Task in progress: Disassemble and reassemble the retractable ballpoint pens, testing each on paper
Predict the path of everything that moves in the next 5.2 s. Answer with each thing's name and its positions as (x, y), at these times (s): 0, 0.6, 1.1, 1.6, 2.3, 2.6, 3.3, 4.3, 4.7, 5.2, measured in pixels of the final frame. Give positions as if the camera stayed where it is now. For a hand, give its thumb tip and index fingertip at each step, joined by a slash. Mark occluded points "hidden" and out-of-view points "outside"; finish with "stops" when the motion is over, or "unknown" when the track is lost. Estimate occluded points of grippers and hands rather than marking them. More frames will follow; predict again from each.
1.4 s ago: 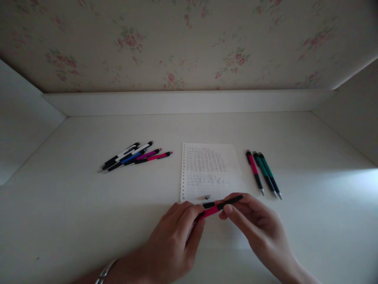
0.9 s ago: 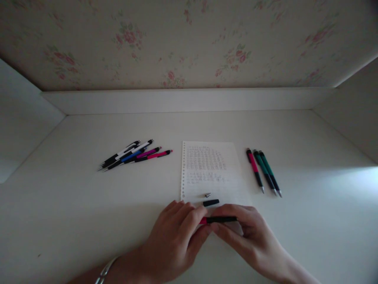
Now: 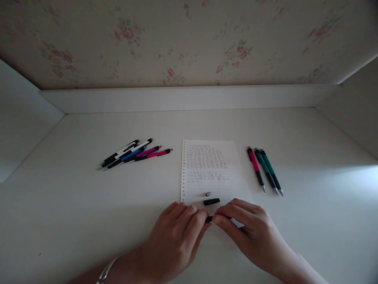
pink and black ballpoint pen: (207, 219) (209, 218) (209, 218) (208, 219) (209, 220) (211, 222) (210, 220) (204, 215) (207, 210) (206, 211)
black rubber pen grip: (211, 201) (211, 201) (211, 201) (211, 201) (211, 201) (211, 201) (211, 201) (212, 203) (211, 203) (220, 193)
left hand: (206, 222)/(209, 217) (206, 223)/(209, 215) (208, 225)/(210, 216) (205, 221)/(207, 219) (209, 224)/(208, 216) (204, 225)/(208, 222) (209, 227)/(209, 219) (199, 222)/(204, 221) (198, 221)/(206, 216) (199, 228)/(212, 220)
right hand: (214, 214)/(214, 222) (214, 216)/(214, 225) (213, 219)/(211, 222) (216, 222)/(213, 221) (215, 222)/(209, 216) (213, 226)/(218, 226) (214, 220)/(214, 227) (222, 202)/(220, 208) (218, 204)/(212, 204) (226, 198)/(220, 194)

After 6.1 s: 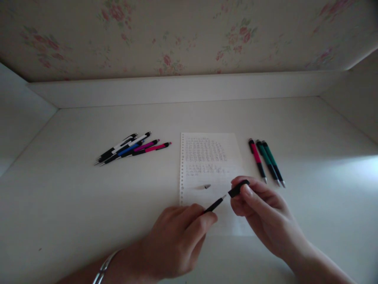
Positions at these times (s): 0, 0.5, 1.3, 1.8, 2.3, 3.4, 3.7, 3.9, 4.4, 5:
pink and black ballpoint pen: (209, 209) (204, 215) (207, 211) (207, 212) (209, 210) (213, 214) (213, 213) (212, 212) (209, 217) (210, 216)
black rubber pen grip: (238, 189) (228, 197) (215, 203) (216, 204) (217, 204) (220, 209) (219, 210) (219, 207) (214, 215) (214, 214)
silver pen tip cone: (207, 186) (207, 186) (207, 186) (212, 190) (231, 193) (228, 205) (229, 203) (229, 202) hidden hidden
left hand: (206, 226)/(216, 220) (205, 228)/(217, 223) (203, 220)/(211, 205) (204, 221)/(211, 205) (206, 221)/(214, 208) (206, 224)/(215, 214) (206, 224)/(216, 214) (206, 222)/(215, 212) (210, 224)/(213, 214) (208, 223)/(210, 219)
right hand: (242, 186)/(232, 185) (230, 197)/(221, 196) (231, 188)/(216, 180) (221, 191)/(211, 190) (234, 192)/(231, 191) (227, 199)/(230, 209) (225, 200)/(232, 215) (231, 201)/(220, 197) (220, 204)/(234, 222) (222, 208)/(220, 216)

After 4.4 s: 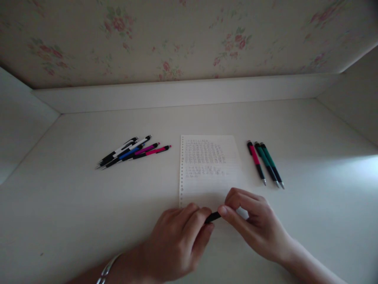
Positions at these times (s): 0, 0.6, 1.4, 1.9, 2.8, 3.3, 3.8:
pink and black ballpoint pen: (209, 219) (210, 217) (211, 221) (215, 228) (223, 224) (218, 217) (223, 226)
black rubber pen grip: (213, 216) (214, 216) (214, 219) (218, 226) (230, 206) (221, 195) (225, 206)
silver pen tip cone: hidden hidden hidden hidden hidden (224, 182) (227, 189)
left hand: (210, 226)/(213, 216) (208, 225)/(210, 221) (207, 229)/(209, 221) (202, 239)/(211, 227) (229, 267)/(230, 245) (233, 276)/(224, 243) outside/(221, 261)
right hand: (220, 206)/(233, 223) (221, 210)/(220, 218) (220, 209)/(231, 225) (220, 212)/(243, 238) (233, 182)/(242, 212) (222, 209)/(208, 193) (208, 210)/(207, 211)

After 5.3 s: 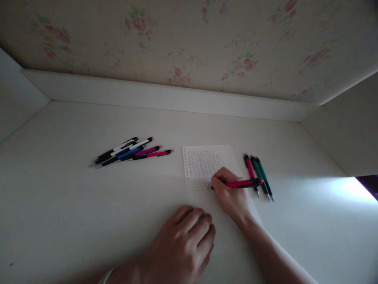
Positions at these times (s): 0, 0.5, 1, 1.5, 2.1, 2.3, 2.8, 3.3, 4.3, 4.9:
pink and black ballpoint pen: (239, 185) (236, 184) (237, 185) (243, 185) (249, 207) (227, 210) (223, 216) (232, 206) (252, 169) (254, 174)
black rubber pen grip: (221, 185) hidden hidden hidden (239, 188) (230, 195) (224, 201) (236, 185) hidden hidden
silver pen tip cone: (213, 188) (211, 187) (212, 188) (215, 187) (234, 173) (234, 179) (227, 184) (240, 174) hidden hidden
black rubber pen grip: (140, 157) (140, 157) (140, 157) (140, 157) (140, 157) (140, 157) (140, 157) (140, 157) (140, 157) (157, 179)
left hand: (217, 245)/(217, 231) (216, 244)/(217, 229) (217, 243)/(217, 229) (216, 243)/(217, 229) (212, 242)/(217, 229) (221, 257)/(227, 234) (224, 251)/(224, 246) (217, 245)/(229, 234) (210, 239)/(217, 238) (156, 161)/(153, 154)
right hand: (214, 179)/(216, 186) (214, 179)/(213, 187) (215, 179)/(215, 187) (217, 177)/(217, 183) (226, 181)/(227, 185) (220, 192)/(220, 190) (216, 200)/(214, 194) (233, 194)/(227, 189) (249, 171)/(247, 166) (231, 185)/(227, 183)

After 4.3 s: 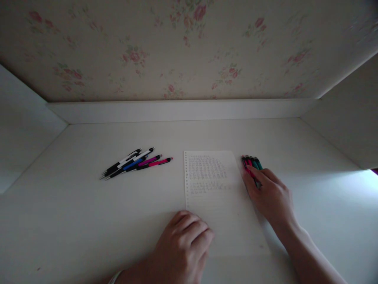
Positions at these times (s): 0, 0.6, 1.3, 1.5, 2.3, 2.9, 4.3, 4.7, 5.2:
pink and black ballpoint pen: (155, 163) (160, 165) (195, 199) (201, 209) (215, 222) (215, 221) (202, 229) (195, 220) (183, 238)
black rubber pen grip: (143, 167) (158, 186) (188, 220) (197, 230) (212, 246) (211, 245) hidden (213, 218) (204, 229)
silver pen tip cone: hidden hidden (182, 231) (193, 241) (208, 259) (207, 258) hidden hidden hidden
left hand: (209, 241)/(217, 240) (157, 169)/(154, 163) (197, 195)/(196, 200) (209, 209)/(209, 204) (221, 244)/(221, 241) (220, 235)/(221, 239) (213, 232)/(200, 237) (205, 223)/(198, 230) (212, 234)/(211, 245)
right hand: (246, 172)/(245, 167) (228, 187)/(225, 185) (219, 200)/(210, 197) (213, 203)/(205, 200) (213, 207)/(219, 226) (214, 205)/(219, 225) (204, 249)/(207, 247) (215, 209)/(224, 235) (213, 219)/(227, 246)

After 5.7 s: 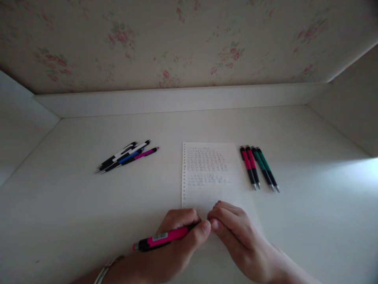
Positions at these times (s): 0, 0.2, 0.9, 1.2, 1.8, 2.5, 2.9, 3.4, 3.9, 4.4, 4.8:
pink and black ballpoint pen: (174, 235) (174, 230) (173, 220) (173, 220) (177, 213) (172, 209) (172, 208) (179, 215) (181, 205) (176, 198) (179, 200)
black rubber pen grip: (194, 226) (192, 223) (189, 215) (189, 215) (204, 209) (199, 204) (199, 203) (205, 209) (217, 200) (201, 210) (203, 207)
silver pen tip cone: hidden hidden (210, 214) (210, 213) (213, 207) (214, 203) (207, 199) stops
left hand: (207, 219)/(188, 241) (206, 215)/(189, 237) (201, 208)/(192, 231) (203, 208)/(197, 232) (197, 205)/(188, 225) (190, 201)/(183, 220) (190, 199)/(183, 219) (202, 207)/(196, 225) (184, 197)/(182, 218) (178, 189)/(175, 212) (178, 192)/(183, 210)
right hand: (209, 222)/(211, 239) (212, 222)/(209, 234) (210, 221)/(205, 211) (210, 211)/(208, 227) (213, 211)/(208, 200) (216, 205)/(211, 204) (209, 199)/(204, 200) (215, 210)/(206, 201) (223, 200)/(221, 197) (212, 212)/(206, 215) (213, 204)/(208, 206)

